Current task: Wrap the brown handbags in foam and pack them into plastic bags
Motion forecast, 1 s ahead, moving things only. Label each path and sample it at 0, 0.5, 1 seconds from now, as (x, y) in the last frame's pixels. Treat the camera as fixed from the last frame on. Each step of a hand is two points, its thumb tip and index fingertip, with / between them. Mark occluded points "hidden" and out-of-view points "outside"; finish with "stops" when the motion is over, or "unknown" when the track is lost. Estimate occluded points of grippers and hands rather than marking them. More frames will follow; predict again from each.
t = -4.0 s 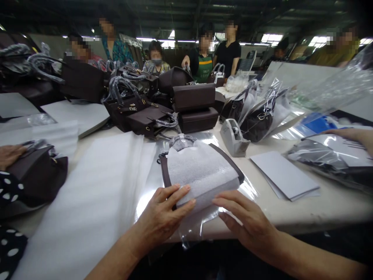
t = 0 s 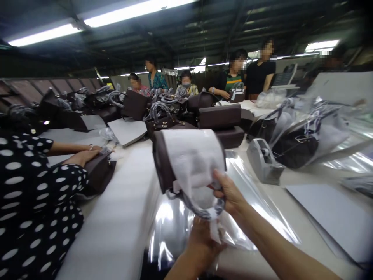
foam-wrapped brown handbag: (189, 167) (163, 167) (163, 167)
clear plastic bag: (224, 218) (224, 218) (223, 199)
left hand: (226, 244)/(224, 230) (218, 225)/(223, 228) (233, 232)/(231, 230)
right hand: (214, 171)/(215, 173) (207, 177)/(205, 176) (252, 220)/(253, 226)

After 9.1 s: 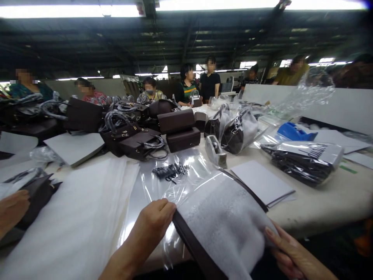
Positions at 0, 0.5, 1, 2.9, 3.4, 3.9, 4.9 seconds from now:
foam-wrapped brown handbag: (220, 224) (218, 220) (209, 204) (173, 213) (176, 189) stops
clear plastic bag: (186, 198) (200, 187) (207, 182) hidden (176, 188) (176, 184) (176, 184)
left hand: (172, 211)/(173, 216) (197, 207)/(202, 188) (236, 209)/(238, 200) unknown
right hand: (265, 228)/(261, 218) (253, 232)/(258, 222) (244, 219)/(247, 214) (206, 209)/(213, 202) (208, 193)/(208, 189) (255, 187)/(254, 185) unknown

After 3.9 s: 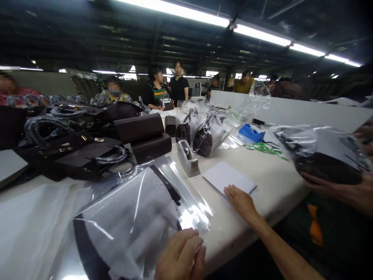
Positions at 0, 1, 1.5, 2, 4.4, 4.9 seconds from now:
clear plastic bag: (131, 222) (131, 222) (131, 222) (109, 209) (133, 219) (133, 219)
white cardboard sheet: (229, 179) hidden hidden outside (128, 214) (128, 214)
left hand: (201, 245)/(208, 240) (206, 229)/(209, 215) (85, 241)/(88, 224) (59, 259)/(70, 248) unknown

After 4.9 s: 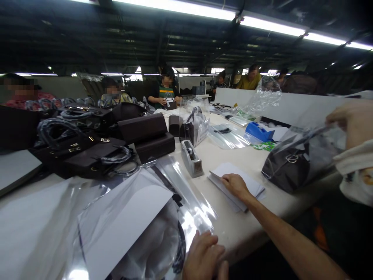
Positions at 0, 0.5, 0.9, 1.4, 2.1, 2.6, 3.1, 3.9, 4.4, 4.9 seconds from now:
foam-wrapped brown handbag: (131, 229) (131, 229) (131, 229) (131, 229) (136, 224) (141, 216) (146, 217) (146, 222) (140, 216) (116, 216)
clear plastic bag: (128, 222) (128, 222) (128, 222) (128, 222) (128, 222) (128, 222) (128, 222) (128, 222) (135, 215) (118, 221)
white cardboard sheet: (122, 220) (122, 220) (122, 220) (122, 220) (122, 220) (122, 220) (122, 220) (122, 220) (126, 200) hidden
white cardboard sheet: (236, 183) (233, 184) (233, 185) (246, 168) outside outside (200, 277) hidden hidden hidden
left hand: (221, 250)/(220, 238) (215, 194)/(227, 190) (213, 195)/(226, 189) (228, 186)/(225, 185) (149, 274)/(157, 267) (151, 261)/(149, 255) (155, 257)/(153, 250) (159, 269)/(161, 268) (127, 229)/(128, 216) (69, 150)/(65, 163)
right hand: (223, 180)/(221, 184) (225, 199)/(222, 197) (226, 197)/(223, 198) (257, 172)/(257, 169) outside/(248, 265) (238, 271)/(233, 253) (222, 260)/(224, 241) unknown

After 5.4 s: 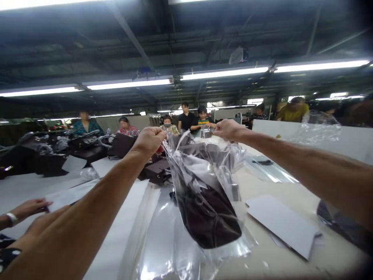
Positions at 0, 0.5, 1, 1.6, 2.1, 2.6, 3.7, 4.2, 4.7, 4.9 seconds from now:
foam-wrapped brown handbag: (207, 206) (201, 206) (207, 213) (220, 215) (224, 217) (230, 207) (196, 226) (208, 222) (202, 231) (203, 223)
clear plastic bag: (205, 194) (200, 197) (205, 209) (219, 207) (223, 207) (224, 192) (203, 218) (212, 213) (208, 217) (210, 210)
left hand: (168, 135)/(167, 141) (178, 145)/(180, 151) (178, 159)/(177, 165) (212, 187)/(201, 174) (211, 187)/(205, 180) (259, 227)/(251, 196) (208, 202)/(201, 209) (208, 214)/(199, 223) (199, 186)/(195, 197) (192, 181)/(188, 192)
right hand: (212, 131)/(217, 134) (212, 146)/(214, 150) (221, 194)/(206, 170) (233, 187)/(233, 194) (242, 197)/(239, 207) (252, 205)/(251, 209) unknown

